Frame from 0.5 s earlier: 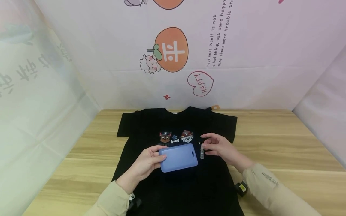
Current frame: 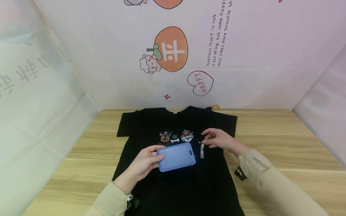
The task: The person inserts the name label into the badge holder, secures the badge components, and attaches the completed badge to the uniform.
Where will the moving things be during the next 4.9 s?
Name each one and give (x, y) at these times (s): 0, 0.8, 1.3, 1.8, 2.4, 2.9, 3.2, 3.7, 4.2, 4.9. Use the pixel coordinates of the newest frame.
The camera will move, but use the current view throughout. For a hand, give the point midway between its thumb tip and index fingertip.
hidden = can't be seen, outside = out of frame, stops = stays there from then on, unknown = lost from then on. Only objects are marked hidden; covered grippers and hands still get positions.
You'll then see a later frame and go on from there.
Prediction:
metal badge clip with pin and clear strap: (202, 149) (202, 149) (202, 149) (202, 148) (201, 149) (200, 148) (200, 147) (199, 145) (199, 144) (198, 142)
right hand: (206, 138) (204, 142) (203, 144) (203, 145) (202, 144) (203, 142) (204, 141) (203, 140) (204, 138) (204, 138)

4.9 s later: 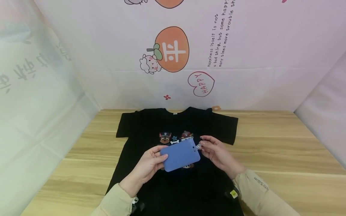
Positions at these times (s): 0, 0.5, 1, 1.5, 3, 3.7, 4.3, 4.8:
blue badge holder: (180, 155) (180, 155) (180, 155) (181, 157) (181, 164) (181, 167) stops
metal badge clip with pin and clear strap: (200, 145) (199, 145) (198, 146) (198, 145) (186, 150) stops
left hand: (173, 151) (173, 151) (173, 152) (175, 154) (184, 155) (188, 156) (191, 156) (192, 157)
right hand: (205, 140) (204, 140) (204, 139) (204, 137) (192, 141) (189, 142) stops

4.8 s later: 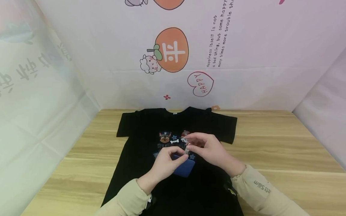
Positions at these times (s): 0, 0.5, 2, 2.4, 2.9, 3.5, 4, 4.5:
blue badge holder: (182, 166) (181, 167) (182, 172) (183, 171) (184, 172) (185, 172) (186, 174) (186, 179)
metal badge clip with pin and clear strap: (187, 149) (185, 149) (188, 151) (189, 150) (190, 150) (189, 150) (191, 153) (191, 156)
right hand: (190, 143) (188, 144) (191, 145) (194, 145) (196, 145) (195, 145) (195, 149) (196, 155)

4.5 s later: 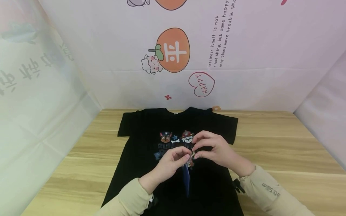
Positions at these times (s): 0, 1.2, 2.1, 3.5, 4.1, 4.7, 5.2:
blue badge holder: (187, 179) (182, 173) (189, 174) (188, 182) (191, 177) (193, 174) (192, 172)
metal badge clip with pin and clear strap: (192, 156) (192, 153) (191, 152) (190, 157) (193, 153) (197, 147) (196, 146)
left hand: (196, 156) (197, 157) (192, 144) (191, 150) (195, 145) (197, 140) (198, 139)
right hand: (197, 155) (199, 152) (200, 148) (197, 151) (201, 148) (217, 129) (211, 132)

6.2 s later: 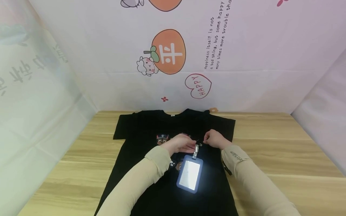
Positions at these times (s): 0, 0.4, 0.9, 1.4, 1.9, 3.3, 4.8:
blue badge holder: (190, 174) (191, 173) (193, 169) (192, 168) (192, 166) (187, 164) (185, 164)

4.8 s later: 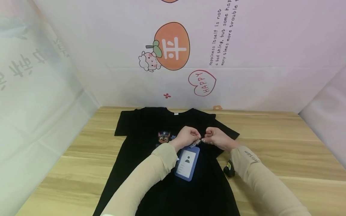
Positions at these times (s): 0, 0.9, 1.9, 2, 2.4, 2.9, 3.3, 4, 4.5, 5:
blue badge holder: (187, 163) (187, 162) (188, 163) (188, 163) (191, 162) (190, 163) (191, 165) (191, 164) (199, 167) (204, 169)
right hand: (210, 137) (206, 134) (205, 134) (205, 134) (207, 130) (208, 137) stops

